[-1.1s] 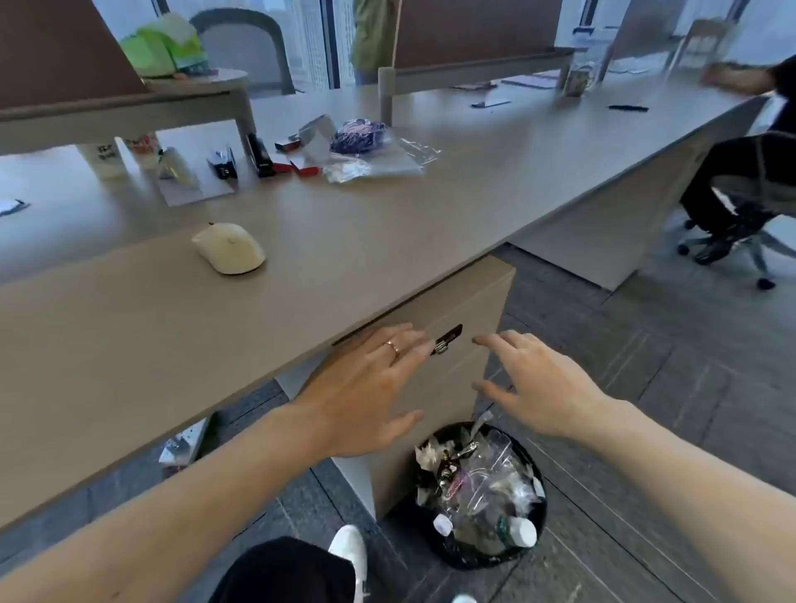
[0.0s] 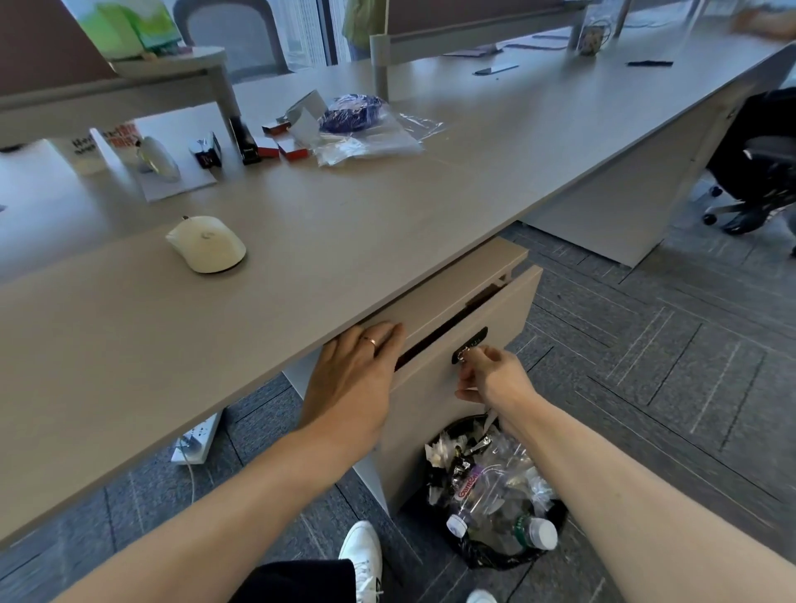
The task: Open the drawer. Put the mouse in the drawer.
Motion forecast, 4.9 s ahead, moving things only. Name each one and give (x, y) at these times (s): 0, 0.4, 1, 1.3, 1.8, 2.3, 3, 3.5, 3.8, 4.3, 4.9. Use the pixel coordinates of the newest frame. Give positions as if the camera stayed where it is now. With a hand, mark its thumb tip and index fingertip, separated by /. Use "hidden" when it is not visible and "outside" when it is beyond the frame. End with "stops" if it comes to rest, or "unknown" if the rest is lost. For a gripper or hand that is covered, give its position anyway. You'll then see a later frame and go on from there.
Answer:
light wooden drawer with black lock: (463, 342) (502, 388) (525, 408) (520, 404) (505, 391) stops
white computer mouse: (206, 244) (206, 244) (206, 244) (206, 244) (206, 244) (206, 244) (166, 235) (266, 216) (535, 306) (576, 366) (512, 383)
left hand: (369, 390)/(402, 314) (378, 391)/(401, 317) (379, 402)/(401, 322) (378, 400)/(402, 321) (416, 407)/(432, 350) (114, 319)/(127, 268) (133, 320)/(122, 267) (124, 318)/(123, 270) (225, 307)/(220, 248) (444, 389)/(415, 308) (428, 384)/(405, 315)
right hand: (466, 353)/(462, 363) (571, 434)/(560, 451) (661, 501)/(648, 522) (664, 503)/(645, 517) (688, 471)/(694, 501) (326, 295)/(347, 274) (167, 252)/(170, 211) (298, 245)/(284, 200) (538, 330)/(525, 275) (558, 381)/(555, 322) (527, 411)/(500, 363)

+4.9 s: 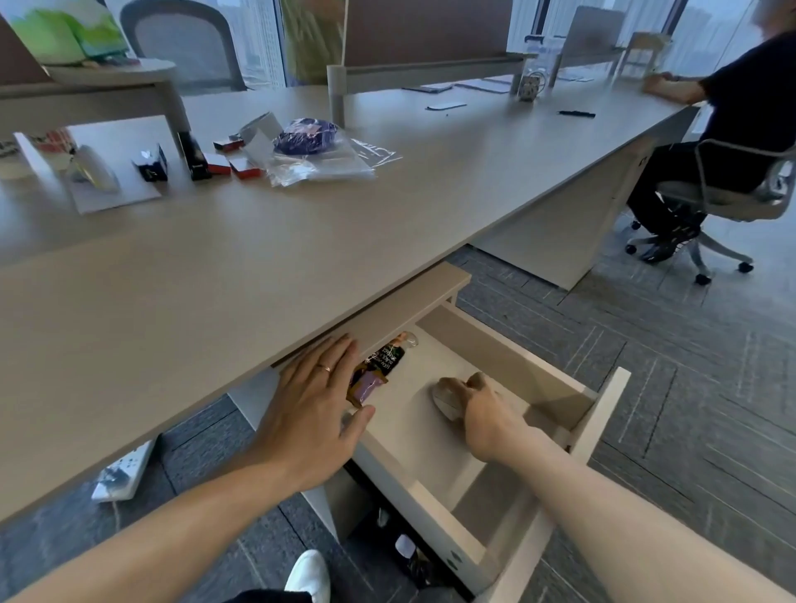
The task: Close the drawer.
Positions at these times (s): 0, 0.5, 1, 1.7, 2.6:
light wooden drawer with black lock: (479, 466) (479, 466) (460, 457) (396, 370) (378, 358)
white computer mouse: (451, 400) (447, 429) (447, 429) hidden hidden
left hand: (373, 403)/(353, 336) (362, 390)/(356, 337) (340, 377)/(349, 352) (345, 392)/(351, 346) (310, 397)/(349, 349)
right hand: (469, 426)/(445, 381) (537, 366)/(577, 323) (556, 414)/(550, 400) (422, 332)/(437, 323) (419, 304)/(425, 321)

